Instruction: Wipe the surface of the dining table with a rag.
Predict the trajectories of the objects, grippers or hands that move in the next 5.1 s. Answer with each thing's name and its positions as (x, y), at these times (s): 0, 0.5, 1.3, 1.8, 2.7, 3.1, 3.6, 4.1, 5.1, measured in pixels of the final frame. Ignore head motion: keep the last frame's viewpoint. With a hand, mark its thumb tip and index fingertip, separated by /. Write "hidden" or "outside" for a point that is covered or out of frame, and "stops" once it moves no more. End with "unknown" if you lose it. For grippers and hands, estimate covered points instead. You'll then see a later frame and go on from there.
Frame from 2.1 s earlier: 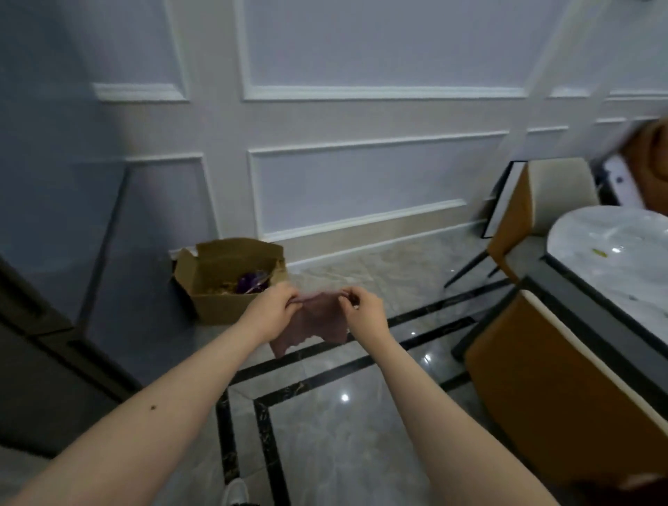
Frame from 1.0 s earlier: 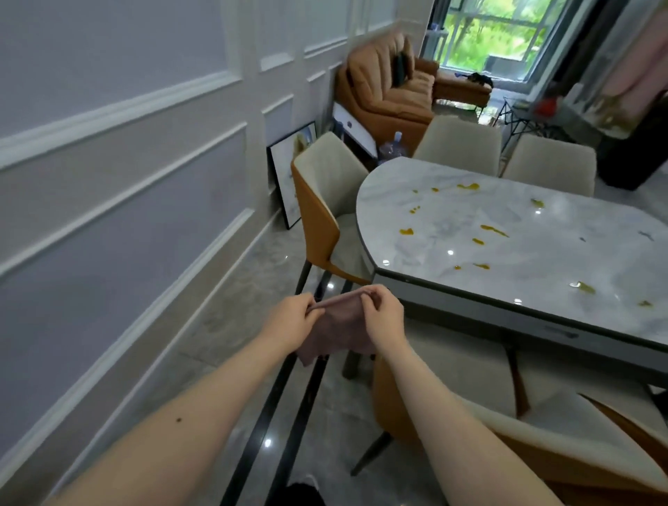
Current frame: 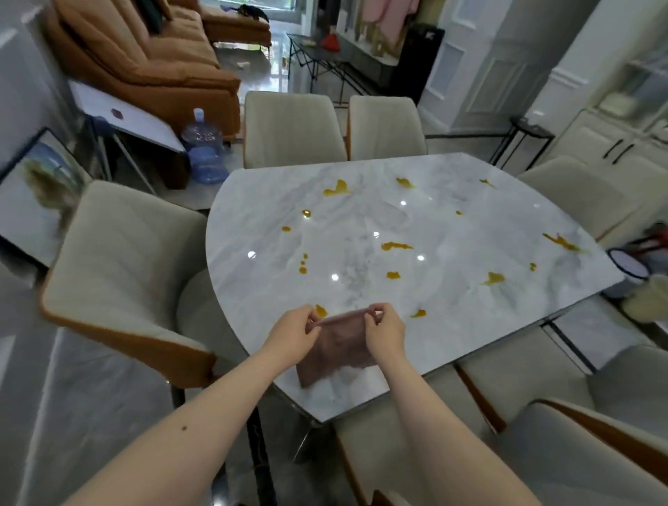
mauve cleaning rag: (337, 346) (318, 333) (326, 334) (317, 298) (318, 311) (312, 270) (309, 268) (292, 239) (307, 241)
left hand: (318, 325)/(316, 322) (299, 293)/(299, 284) (275, 282)/(270, 266) (270, 278)/(270, 262) (270, 276)/(266, 273) (263, 241)/(258, 228) (259, 236)/(257, 229) stops
right hand: (371, 312)/(370, 309) (344, 305)/(348, 298) (320, 316)/(342, 322) (306, 282)/(332, 279) (304, 297)/(331, 288) (302, 257)/(325, 251) (295, 260)/(314, 249) (285, 231)/(286, 219) (298, 235)/(304, 223)

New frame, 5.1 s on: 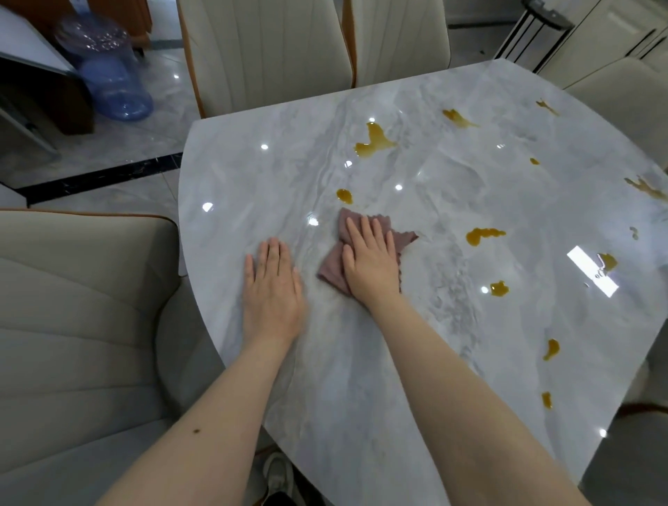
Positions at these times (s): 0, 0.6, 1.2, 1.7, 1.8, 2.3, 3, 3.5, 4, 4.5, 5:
mauve cleaning rag: (365, 252) (382, 307) (314, 306) (300, 304) (297, 293) (282, 258) (278, 254) (272, 233) (291, 205) (328, 174) (330, 164)
left hand: (294, 269)/(277, 246) (295, 275)/(281, 245) (232, 274)/(229, 230) (228, 283)/(228, 217) (225, 278)/(229, 206) (210, 244)/(234, 168) (212, 242)/(236, 166) (236, 172)/(279, 136) (241, 150)/(310, 116) (241, 149)/(313, 121) (299, 132)/(350, 100)
right hand: (349, 245)/(352, 219) (364, 288)/(387, 265) (291, 286)/(319, 260) (270, 292)/(305, 269) (265, 279)/(300, 257) (256, 241)/(292, 228) (256, 235)/(294, 228) (260, 211)/(297, 215) (289, 182)/(320, 196) (313, 156)/(343, 163) (318, 146)/(347, 156)

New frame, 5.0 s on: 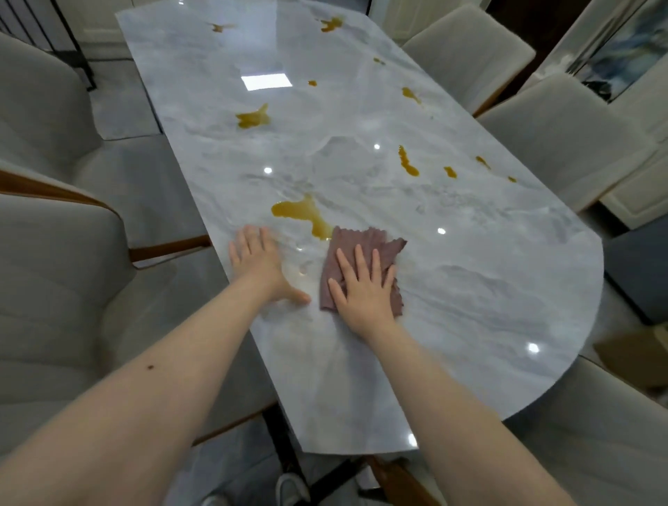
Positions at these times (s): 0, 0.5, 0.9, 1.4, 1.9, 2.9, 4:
mauve cleaning rag: (361, 270) (383, 267) (346, 250) (341, 214) (326, 211) (323, 227) (342, 221)
left hand: (311, 299)/(257, 226) (306, 298)/(251, 214) (306, 297)/(251, 214) (279, 218)/(242, 191) (249, 213)/(238, 193) (245, 210)/(228, 189) (242, 215)/(228, 191)
right hand: (331, 279)/(340, 250) (353, 262)/(373, 240) (318, 260)/(329, 230) (314, 218)/(325, 193) (300, 223)/(303, 195) (304, 247)/(299, 217) (316, 231)/(318, 204)

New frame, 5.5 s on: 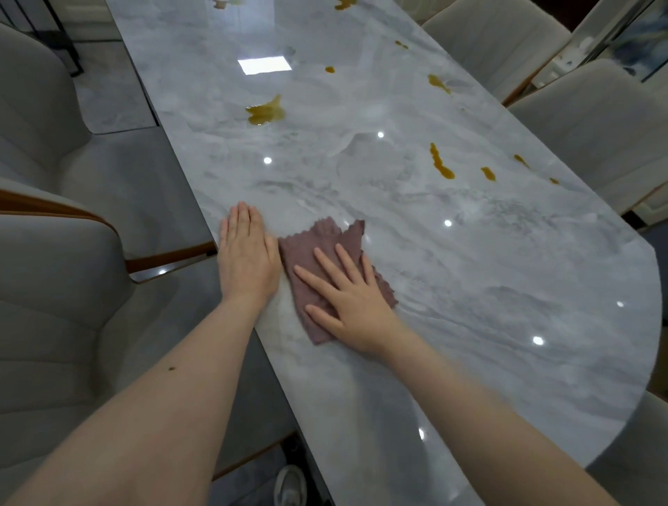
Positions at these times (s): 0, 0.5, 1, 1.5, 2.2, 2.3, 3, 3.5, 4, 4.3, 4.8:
mauve cleaning rag: (333, 279) (324, 251) (372, 288) (313, 268) (272, 260) (273, 262) (169, 195) (60, 97) outside outside outside
left hand: (263, 231)/(246, 205) (264, 230)/(248, 202) (280, 265)/(267, 232) (246, 261)/(243, 230) (189, 245)/(217, 229) (188, 241)/(216, 229) (145, 166)/(169, 173) (39, 58)/(58, 82) outside outside outside
right hand: (308, 305)/(298, 265) (292, 270)/(291, 232) (347, 289)/(345, 261) (283, 277)/(290, 238) (256, 260)/(275, 229) (254, 266)/(274, 231) (165, 190)/(187, 161) (63, 90)/(83, 62) outside outside outside

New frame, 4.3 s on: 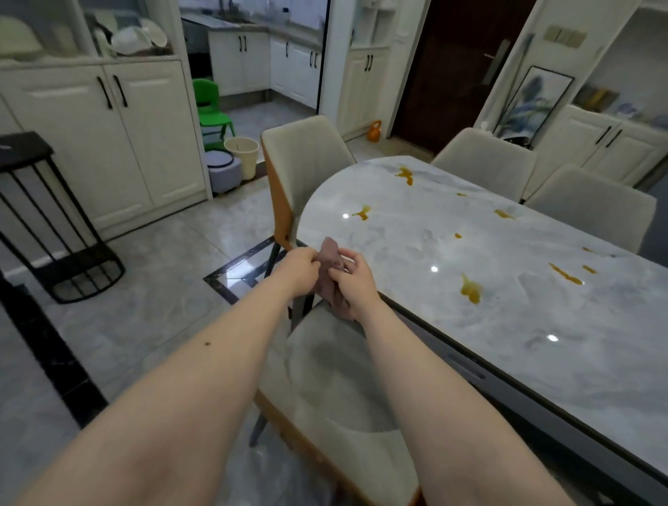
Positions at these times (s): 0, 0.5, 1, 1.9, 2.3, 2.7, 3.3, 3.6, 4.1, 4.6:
mauve cleaning rag: (333, 278) (285, 228) (301, 197) (382, 215) (420, 240) (446, 275) (468, 312) (460, 284) (474, 290) (473, 302)
left hand: (315, 262)/(315, 272) (273, 219)/(269, 226) (295, 188)/(290, 192) (380, 205)/(376, 209) (419, 231)/(417, 237) (440, 257)/(443, 263) (444, 254)/(454, 255) stops
right hand: (332, 271)/(337, 253) (285, 223)/(292, 211) (304, 199)/(309, 185) (380, 217)/(394, 211) (417, 242)/(435, 240) (443, 276)/(465, 283) (477, 297)/(498, 312) (460, 268)/(480, 276) (470, 275)/(491, 279) (471, 287)/(492, 292)

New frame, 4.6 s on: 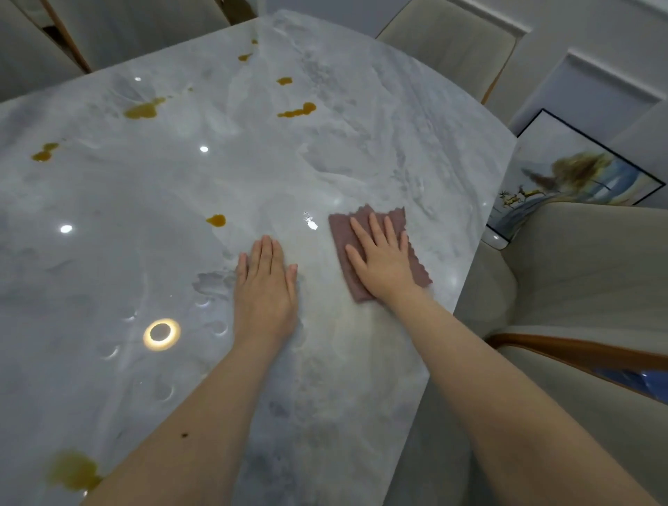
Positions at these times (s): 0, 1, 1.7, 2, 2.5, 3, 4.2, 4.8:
mauve cleaning rag: (376, 254) (386, 352) (344, 366) (243, 365) (209, 464) (105, 488) outside outside
left hand: (290, 266)/(270, 241) (284, 324)/(274, 298) (196, 365)/(189, 321) outside outside outside outside outside
right hand: (348, 247)/(355, 220) (360, 357)/(356, 311) (304, 355)/(316, 313) (195, 367)/(203, 318) (157, 487)/(159, 409) outside/(28, 482) outside outside

